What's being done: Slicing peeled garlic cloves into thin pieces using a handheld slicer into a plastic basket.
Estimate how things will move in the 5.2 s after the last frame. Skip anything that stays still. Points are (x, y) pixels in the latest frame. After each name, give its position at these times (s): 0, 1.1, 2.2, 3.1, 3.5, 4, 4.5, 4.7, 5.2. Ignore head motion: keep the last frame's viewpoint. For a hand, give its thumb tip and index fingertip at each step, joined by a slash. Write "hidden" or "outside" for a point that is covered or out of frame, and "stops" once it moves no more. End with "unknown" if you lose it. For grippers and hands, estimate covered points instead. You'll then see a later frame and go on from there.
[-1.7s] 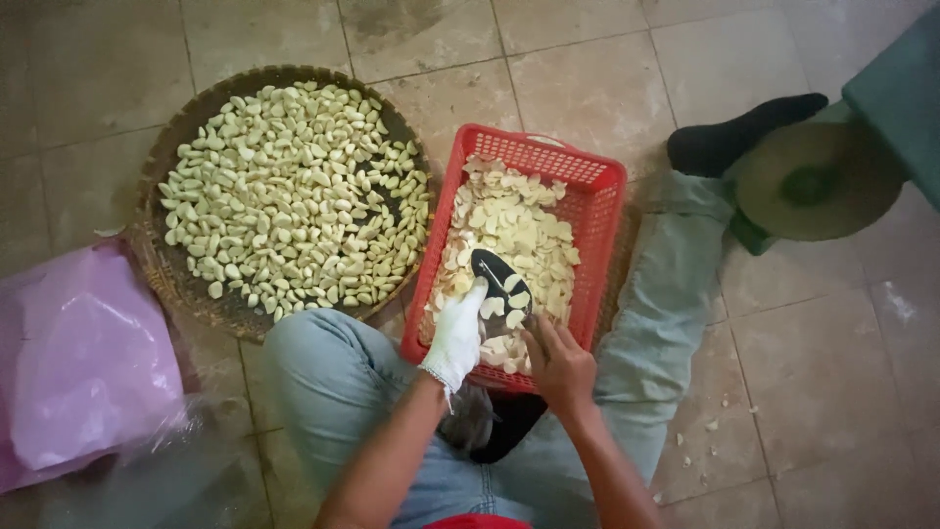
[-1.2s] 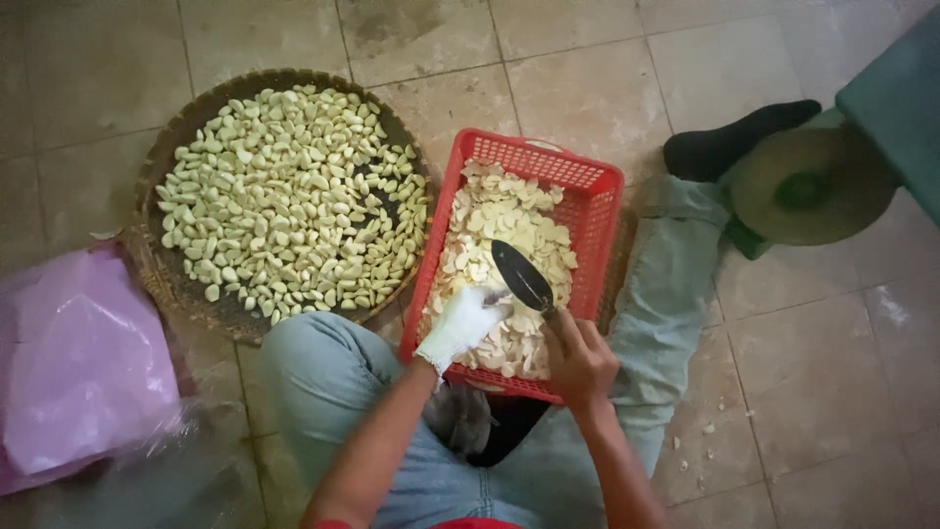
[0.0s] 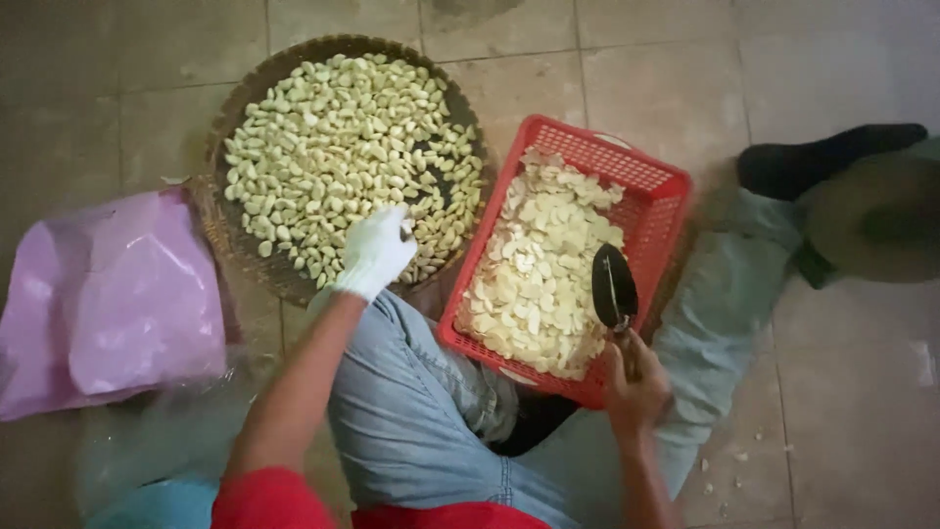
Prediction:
black handheld slicer: (614, 289) (555, 293) (521, 296) (524, 298) (524, 296) (526, 302) (569, 277) (561, 268) (583, 288)
left hand: (407, 241)/(407, 231) (495, 315)/(523, 304) (476, 274)/(502, 271) (486, 273)/(515, 264) (494, 273)/(518, 266) (496, 270)/(525, 264) (554, 316)/(548, 285) (570, 333)/(586, 299) (403, 243)/(403, 244)
right hand: (611, 351)/(630, 331) (554, 363)/(569, 341) (534, 348)/(546, 330) (536, 347)/(546, 332) (540, 347)/(552, 329) (542, 356)/(557, 337) (576, 330)/(595, 312) (572, 338)/(591, 319) (596, 348)/(612, 329)

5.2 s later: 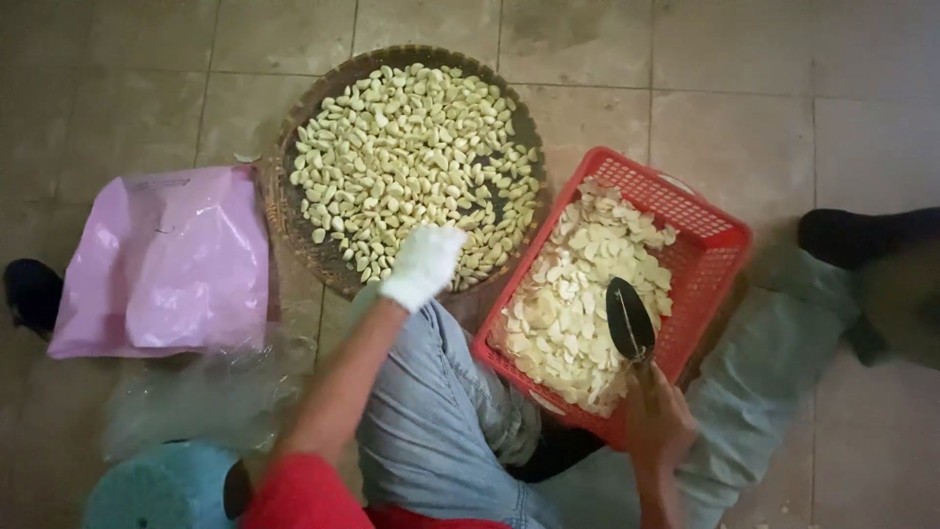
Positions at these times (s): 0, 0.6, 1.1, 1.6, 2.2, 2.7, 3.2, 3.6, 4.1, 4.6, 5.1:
black handheld slicer: (630, 320) (625, 324) (592, 303) (593, 310) (563, 334) (555, 334) (561, 335) (569, 332) (581, 320) (603, 308) (590, 313)
left hand: (460, 248)/(459, 249) (456, 243)/(447, 244) (548, 353)/(557, 338) (584, 372)/(587, 360) (539, 313)/(560, 308) (546, 304)/(565, 303) (537, 293)/(565, 301) (542, 298)/(569, 303) (563, 298)/(587, 310) (558, 301)/(585, 313) (581, 315)/(578, 324)
right hand: (635, 383)/(655, 366) (627, 388)/(647, 370) (570, 381)/(599, 359) (572, 382)/(600, 360) (577, 393)/(594, 375) (562, 390)/(579, 372) (572, 389)/(588, 373) (580, 389)/(595, 371) (586, 379)/(601, 363) (602, 365)/(619, 350) (591, 369)/(610, 355)

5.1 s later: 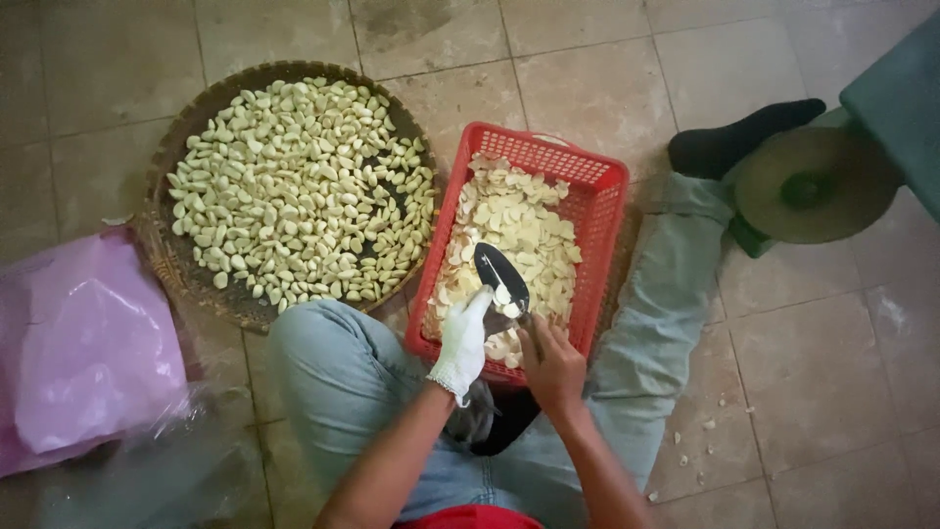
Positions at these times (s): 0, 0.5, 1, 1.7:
black handheld slicer: (502, 281) (511, 283) (543, 282) (563, 281)
left hand: (494, 284)/(496, 294) (518, 319)/(503, 325) (426, 267)/(426, 263) (381, 232)/(382, 220)
right hand: (517, 331)/(530, 313) (529, 331)/(540, 317) (558, 333)/(569, 318) (559, 340)/(571, 320)

